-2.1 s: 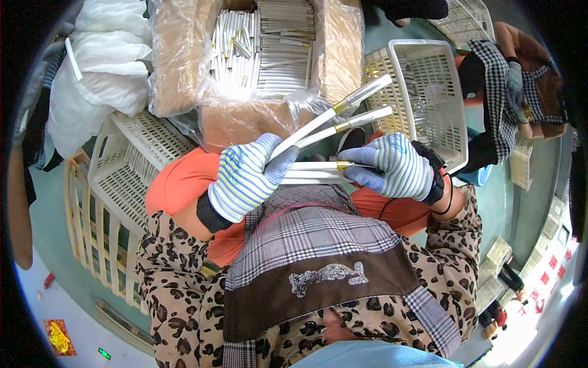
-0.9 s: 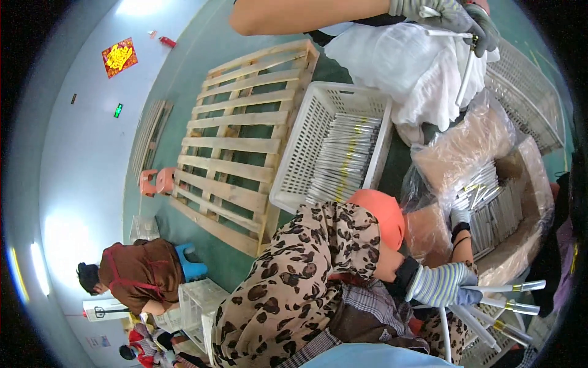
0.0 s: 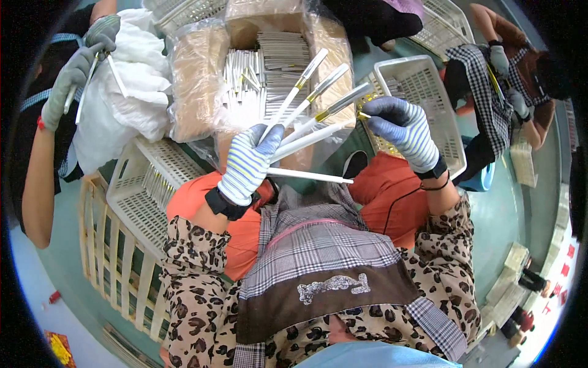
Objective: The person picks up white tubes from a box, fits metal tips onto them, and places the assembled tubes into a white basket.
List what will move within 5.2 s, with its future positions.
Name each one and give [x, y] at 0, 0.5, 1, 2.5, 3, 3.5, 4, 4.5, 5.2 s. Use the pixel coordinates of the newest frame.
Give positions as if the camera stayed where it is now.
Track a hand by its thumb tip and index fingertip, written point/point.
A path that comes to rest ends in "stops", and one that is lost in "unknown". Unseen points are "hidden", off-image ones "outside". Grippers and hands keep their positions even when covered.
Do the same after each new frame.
bunch of white tubes: [299, 127] [294, 146] [298, 154] [289, 123] [274, 117] [298, 131] [269, 108] [285, 118] [285, 121]
silver tip with gold band: [344, 102] [339, 129] [344, 140] hidden hidden hidden hidden hidden hidden
silver tip with gold band: [369, 117] [354, 152] [349, 162] [337, 99] [319, 73] [355, 91] [316, 59] [336, 90] [337, 98]
silver tip with gold band: hidden hidden hidden hidden hidden hidden hidden [375, 99] [355, 107]
silver tip with gold band: hidden hidden hidden hidden hidden hidden hidden [373, 152] [355, 154]
left hand: [283, 130]/[285, 136] [275, 147]/[275, 147] [281, 154]/[276, 156] [265, 141]/[276, 154] [256, 127]/[269, 145] [277, 142]/[289, 150] [251, 121]/[261, 139] [269, 131]/[273, 133] [269, 135]/[271, 138]
right hand: [374, 121]/[369, 108] [360, 156]/[353, 144] [349, 167]/[346, 158] [277, 85]/[280, 86] [282, 94]/[284, 94] [271, 77]/[273, 77] [319, 74]/[316, 71] [369, 104]/[365, 104] [351, 114]/[346, 118]

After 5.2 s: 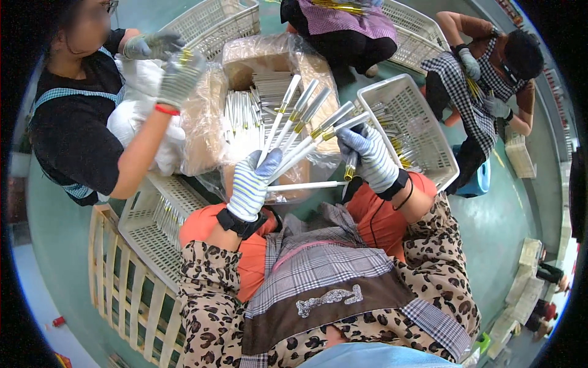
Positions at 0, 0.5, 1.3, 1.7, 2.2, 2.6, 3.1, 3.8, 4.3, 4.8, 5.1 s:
bunch of white tubes: [292, 143] [295, 146] [291, 150] [291, 153] [258, 129] [264, 127] [269, 131] [242, 121] [275, 140] [280, 150] [281, 152]
silver tip with gold band: [333, 120] [341, 129] [335, 138] [335, 138] [294, 94] [297, 92] [306, 105] [266, 79] [308, 109] [322, 132] [323, 137]
silver tip with gold band: [347, 125] [348, 140] [337, 153] [334, 155] [298, 104] [302, 102] [309, 113] [271, 88] [314, 117] [325, 144] [325, 149]
silver tip with gold band: [352, 164] [362, 181] [370, 179] [363, 181] [351, 150] [340, 153] [329, 168] [336, 157] [340, 155] [344, 166] [346, 172]
left hand: [280, 154]/[281, 159] [282, 157]/[277, 163] [279, 162]/[274, 162] [283, 167]/[276, 163] [247, 139]/[250, 148] [248, 139]/[252, 149] [256, 150]/[259, 154] [225, 135]/[235, 150] [259, 151]/[261, 165] [264, 156]/[262, 165] [264, 160]/[261, 171]
right hand: [344, 131]/[341, 135] [343, 145]/[340, 149] [352, 141]/[350, 141] [349, 142]/[346, 142] [354, 126]/[351, 131] [346, 127]/[343, 135] [334, 160]/[328, 153] [345, 157]/[339, 151] [337, 167]/[334, 154] [352, 171]/[344, 159] [353, 178]/[345, 166]

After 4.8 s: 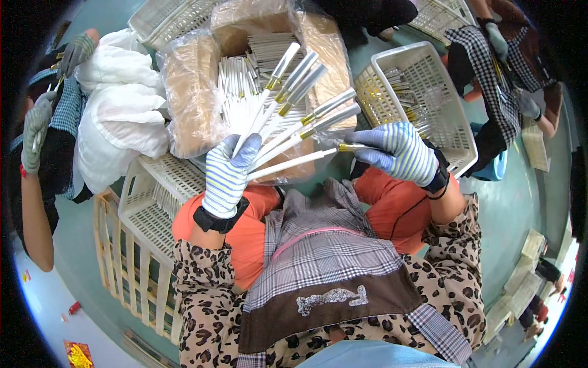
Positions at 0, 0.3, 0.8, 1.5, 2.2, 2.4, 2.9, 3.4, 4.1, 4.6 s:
bunch of white tubes: [278, 127] [282, 128] [293, 139] [305, 149] [323, 119] [311, 123] [86, 213] [185, 207] [204, 216] [204, 224]
silver tip with gold band: [329, 106] [330, 111] [344, 131] [357, 137] hidden hidden hidden hidden hidden hidden
silver tip with gold band: [332, 121] [332, 126] [343, 148] [357, 154] hidden hidden hidden hidden hidden hidden
silver tip with gold band: [354, 147] [356, 155] [356, 162] [350, 177] hidden hidden hidden hidden hidden hidden
left hand: [257, 136]/[258, 144] [258, 140]/[257, 151] [270, 152]/[267, 150] [282, 159]/[280, 161] [323, 166]/[315, 134] [329, 153]/[329, 140] [128, 174]/[119, 155] [203, 210]/[198, 202] [216, 222]/[205, 211] [230, 211]/[220, 198]
right hand: [363, 154]/[355, 138] [365, 162]/[355, 147] [363, 169]/[353, 155] [351, 186]/[345, 171] [346, 86]/[325, 61] [307, 113]/[298, 86] [300, 125]/[286, 86] [321, 113]/[311, 105] [335, 129]/[327, 122] [332, 133]/[323, 125]

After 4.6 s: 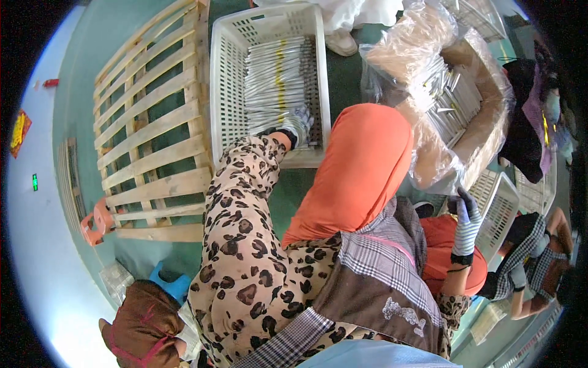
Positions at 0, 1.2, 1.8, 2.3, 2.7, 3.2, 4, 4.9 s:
left hand: [308, 134]/[311, 116] [280, 124]/[282, 113] [277, 143]/[271, 133] [277, 149]/[273, 140] [282, 136]/[271, 133] [498, 162]/[489, 164] [487, 105]/[480, 115] [502, 111]/[500, 126]
right hand: [461, 200]/[461, 189] [456, 200]/[455, 190] [454, 200]/[453, 190] [453, 202]/[453, 192] [454, 204]/[454, 193] [483, 211]/[483, 198] [491, 165]/[492, 156] [445, 155]/[450, 146]

